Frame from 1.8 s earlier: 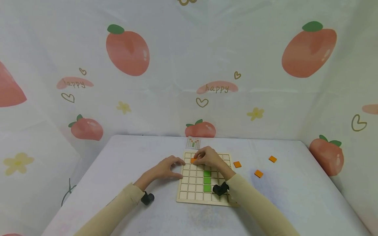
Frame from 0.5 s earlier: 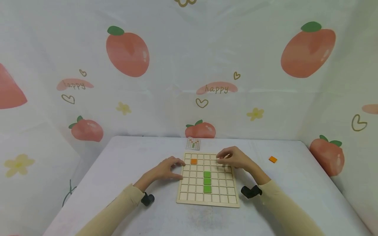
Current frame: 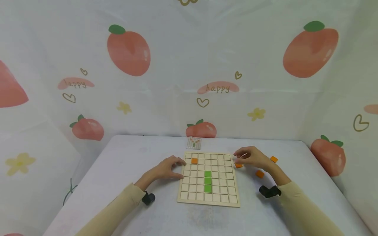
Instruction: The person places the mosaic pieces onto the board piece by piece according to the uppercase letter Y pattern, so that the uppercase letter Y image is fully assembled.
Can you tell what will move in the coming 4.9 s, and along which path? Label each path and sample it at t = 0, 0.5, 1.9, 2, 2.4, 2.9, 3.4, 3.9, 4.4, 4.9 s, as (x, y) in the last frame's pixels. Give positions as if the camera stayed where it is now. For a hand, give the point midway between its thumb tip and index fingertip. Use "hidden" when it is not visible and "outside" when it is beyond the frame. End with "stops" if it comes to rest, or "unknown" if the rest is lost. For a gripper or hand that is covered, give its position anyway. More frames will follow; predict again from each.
orange square mosaic tile: (239, 165) (239, 165) (238, 163) (238, 163) (238, 163) (234, 165) (225, 166) (218, 166) (208, 164) (203, 165)
right hand: (234, 160) (237, 165) (236, 165) (236, 165) (237, 166) (232, 168) (222, 169) (214, 168) (205, 167) (200, 168)

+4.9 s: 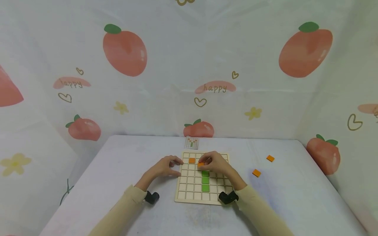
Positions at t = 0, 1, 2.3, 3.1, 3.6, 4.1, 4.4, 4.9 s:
right hand: (197, 167) (194, 168) (196, 167) (225, 172) (239, 173) (249, 172) (253, 173) (254, 175)

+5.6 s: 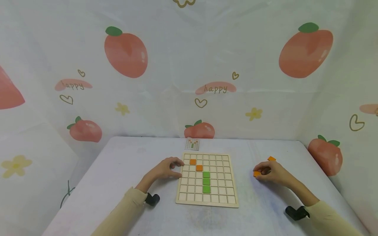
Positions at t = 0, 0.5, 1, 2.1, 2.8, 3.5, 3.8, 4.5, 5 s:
orange square mosaic tile: (257, 174) (253, 172) (245, 169) (223, 166) (215, 167) stops
right hand: (255, 177) (251, 174) (243, 171) (220, 169) (212, 169) (210, 170) (210, 170) (210, 171) (220, 170)

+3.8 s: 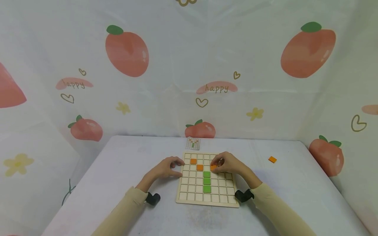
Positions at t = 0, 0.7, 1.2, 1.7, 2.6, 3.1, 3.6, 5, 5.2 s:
right hand: (211, 170) (211, 170) (220, 170) (236, 171) (263, 165) (272, 160) (273, 161) (271, 160) (269, 159)

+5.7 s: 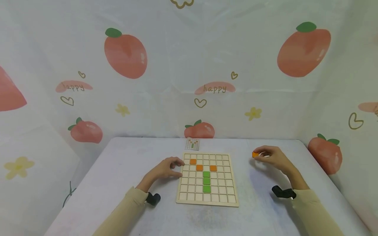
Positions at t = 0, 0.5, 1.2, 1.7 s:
orange square mosaic tile: (256, 155) (242, 157) (226, 160) (221, 161)
right hand: (254, 157) (240, 159) (224, 162) (218, 163)

